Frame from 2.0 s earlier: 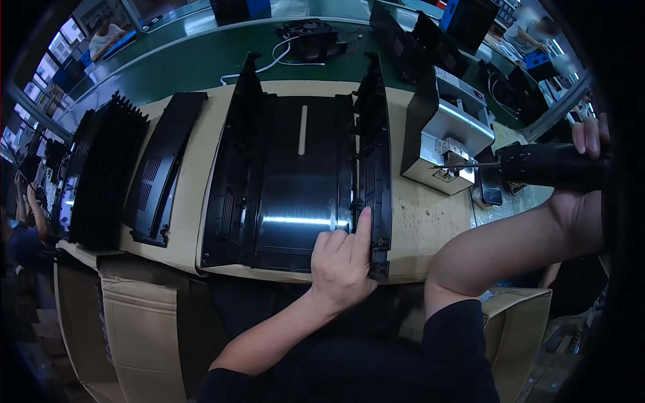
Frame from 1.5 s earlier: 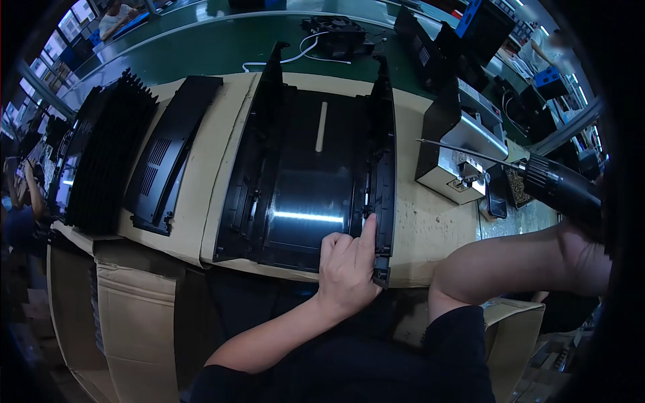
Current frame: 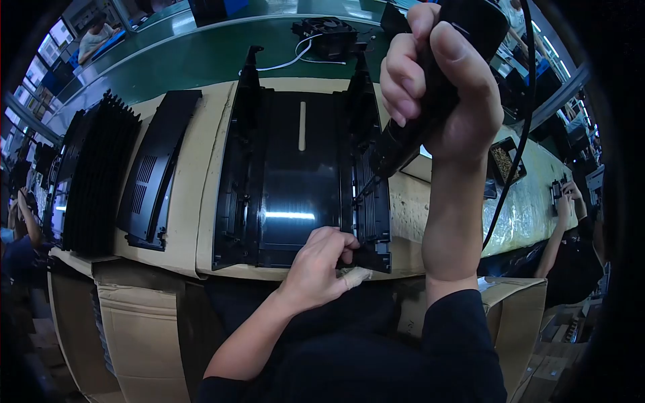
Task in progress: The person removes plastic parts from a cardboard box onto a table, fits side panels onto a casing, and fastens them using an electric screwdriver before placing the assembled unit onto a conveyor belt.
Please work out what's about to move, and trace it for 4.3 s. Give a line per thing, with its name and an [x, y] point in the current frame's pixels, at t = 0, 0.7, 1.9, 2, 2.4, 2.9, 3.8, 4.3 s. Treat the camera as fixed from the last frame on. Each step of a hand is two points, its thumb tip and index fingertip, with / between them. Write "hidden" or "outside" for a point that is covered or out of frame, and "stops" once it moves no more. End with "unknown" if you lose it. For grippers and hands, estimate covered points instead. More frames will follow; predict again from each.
black electric screwdriver: [433, 96] [445, 88] [543, 126] [540, 125] [546, 130] [538, 134] [569, 154] [581, 146]
black slotted plastic casing: [299, 179] [299, 178] [244, 48] stops
black vented side panel: [368, 161] [363, 163] [275, 34] stops
black slotted plastic casing: [73, 176] [73, 176] [73, 176] [73, 176] [73, 176] [73, 176] [99, 126] [299, 167]
left hand: [358, 272]/[354, 247] [361, 270]/[356, 248] [284, 110]/[265, 94] [286, 113]/[268, 100] [281, 111]/[271, 100] [81, 218]/[59, 213] [93, 211]/[78, 213] [359, 258]/[345, 231]
right hand: [539, 113]/[454, 56] [450, 35]/[408, 31] unknown

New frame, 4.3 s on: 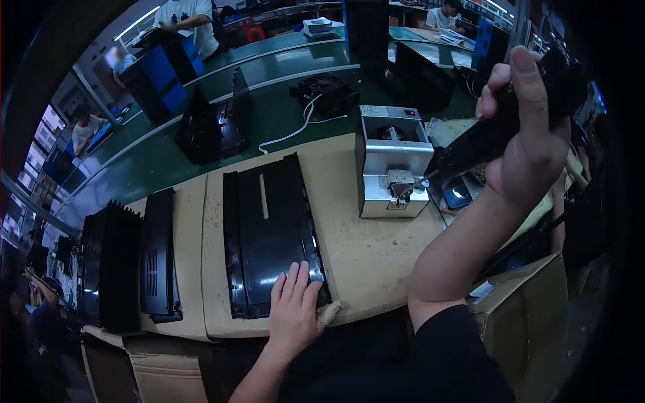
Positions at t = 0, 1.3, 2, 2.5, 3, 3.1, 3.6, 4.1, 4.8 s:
black electric screwdriver: [499, 126] [455, 92] [419, 163] [411, 166] [420, 154] [419, 155] [371, 157] [135, 214] [120, 220]
black vented side panel: [158, 252] [158, 252] [159, 255] [161, 251] [149, 241] [162, 249] [180, 259] [186, 255] [211, 236]
left hand: [336, 304]/[316, 284] [324, 304]/[311, 295] [169, 303]/[149, 293] [172, 289]/[143, 273] [128, 290]/[151, 269] [132, 296]/[162, 271] [187, 316]/[192, 301] [196, 305]/[197, 295] [225, 294]/[209, 278]
right hand: [519, 58]/[504, 58] [420, 41]/[424, 59] [424, 14]/[385, 19] [451, 28]/[402, 10] [466, 73]/[433, 37] [465, 78]/[435, 40] [467, 72]/[417, 37] [93, 189]/[120, 155] [109, 242]/[115, 205]

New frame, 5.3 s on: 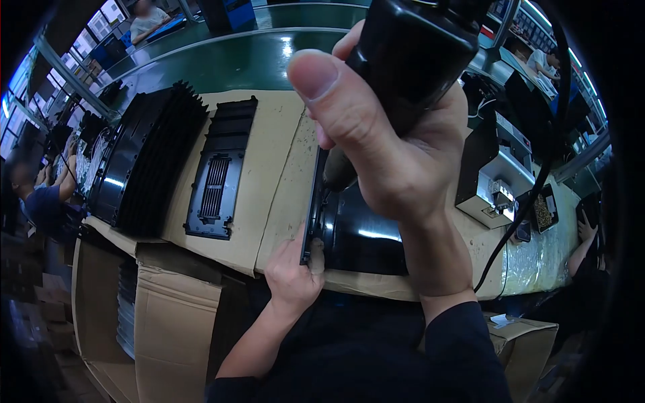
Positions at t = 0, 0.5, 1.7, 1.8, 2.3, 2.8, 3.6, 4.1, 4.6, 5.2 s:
black electric screwdriver: [398, 86] [332, 88] [600, 211] [604, 209] [596, 194] [589, 185] [579, 209] [570, 217] [546, 204] [544, 202]
black vented side panel: [316, 186] [318, 206] [321, 160] stops
black vented side panel: [222, 168] [222, 168] [237, 196] [237, 202] [192, 202] [460, 212] [446, 182] [443, 180] [438, 180] [438, 182]
left hand: [318, 243]/[307, 220] [316, 250]/[309, 223] [236, 273]/[218, 250] [223, 273]/[214, 258] [202, 267]/[198, 255] [406, 297]/[410, 269] [427, 261]/[430, 213] [424, 254]/[429, 216] stops
right hand: [306, 110]/[316, 59] [255, 123]/[278, 82] unknown

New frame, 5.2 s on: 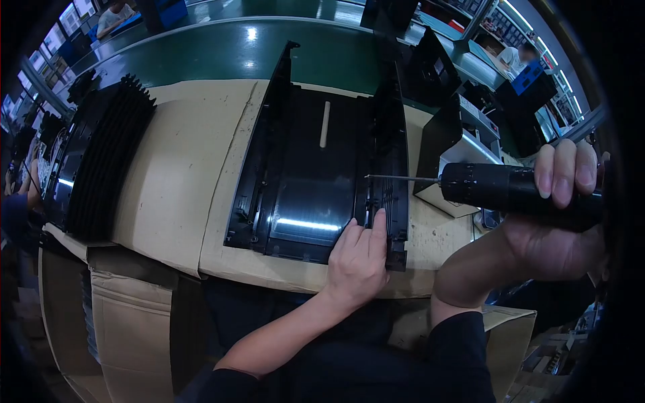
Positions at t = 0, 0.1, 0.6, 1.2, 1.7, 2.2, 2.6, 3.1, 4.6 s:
black electric screwdriver: [519, 189] [518, 190] [509, 190] [463, 130] [468, 119] [439, 108] [451, 109] [451, 110] [555, 197]
black vented side panel: [390, 169] [388, 167] [388, 169] [390, 179] [408, 189] [404, 195] [406, 191] [406, 194] [426, 175]
left hand: [377, 245]/[380, 208] [376, 244]/[379, 206] [367, 252]/[374, 211] [369, 257]/[371, 218] [370, 255]/[366, 245] [374, 254]/[370, 229] [380, 253]/[374, 224] [376, 254]/[376, 225] [370, 251]/[384, 211]

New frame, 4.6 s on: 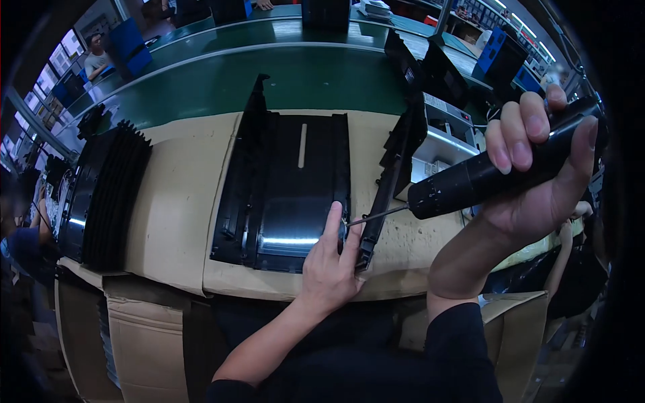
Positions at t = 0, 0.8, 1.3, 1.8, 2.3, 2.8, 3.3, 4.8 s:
black electric screwdriver: [504, 166] [495, 163] [491, 165] [494, 169] [492, 182] [494, 177] [522, 183] [408, 135]
black vented side panel: [395, 176] [394, 177] [391, 178] [390, 176] [393, 178] [394, 178] [394, 185] [361, 175]
left hand: [354, 255]/[357, 216] [355, 254]/[353, 214] [351, 255]/[350, 217] [351, 258]/[352, 220] [351, 259]/[354, 226] [354, 257]/[354, 223] [362, 262]/[371, 224] [353, 256]/[349, 225]
right hand: [592, 134]/[554, 93] [577, 122]/[531, 82] [581, 143]/[535, 93] [581, 141]/[533, 91] [579, 199]/[524, 106] [589, 170]/[543, 102] [598, 215]/[588, 171] [394, 118]/[390, 75]

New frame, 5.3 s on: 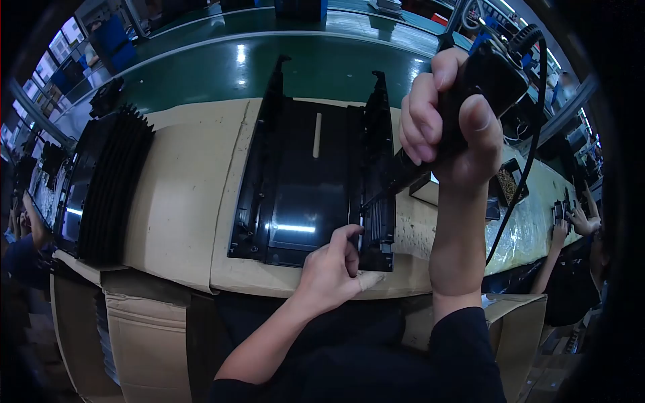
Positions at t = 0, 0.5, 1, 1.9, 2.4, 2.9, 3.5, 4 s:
black electric screwdriver: [459, 119] [452, 119] [531, 150] [415, 119] [453, 131] stops
black slotted plastic casing: [310, 185] [310, 183] [298, 163] [243, 57] stops
black vented side panel: [259, 164] [258, 160] [243, 147] [221, 53] stops
black vented side panel: [379, 173] [377, 169] [354, 147] [274, 51] stops
left hand: [371, 273]/[355, 229] [373, 274]/[357, 233] [363, 236]/[345, 206] [297, 144]/[292, 129] [292, 212]/[292, 186] [133, 336]/[110, 325] [136, 330]/[118, 325] [111, 318]/[108, 309]
right hand: [485, 109]/[436, 78] [463, 69]/[440, 72] [599, 151]/[578, 120] [409, 67]/[422, 62] [488, 91]/[502, 53] [392, 176]/[404, 150] [355, 271]/[355, 260] [343, 240]/[342, 229]

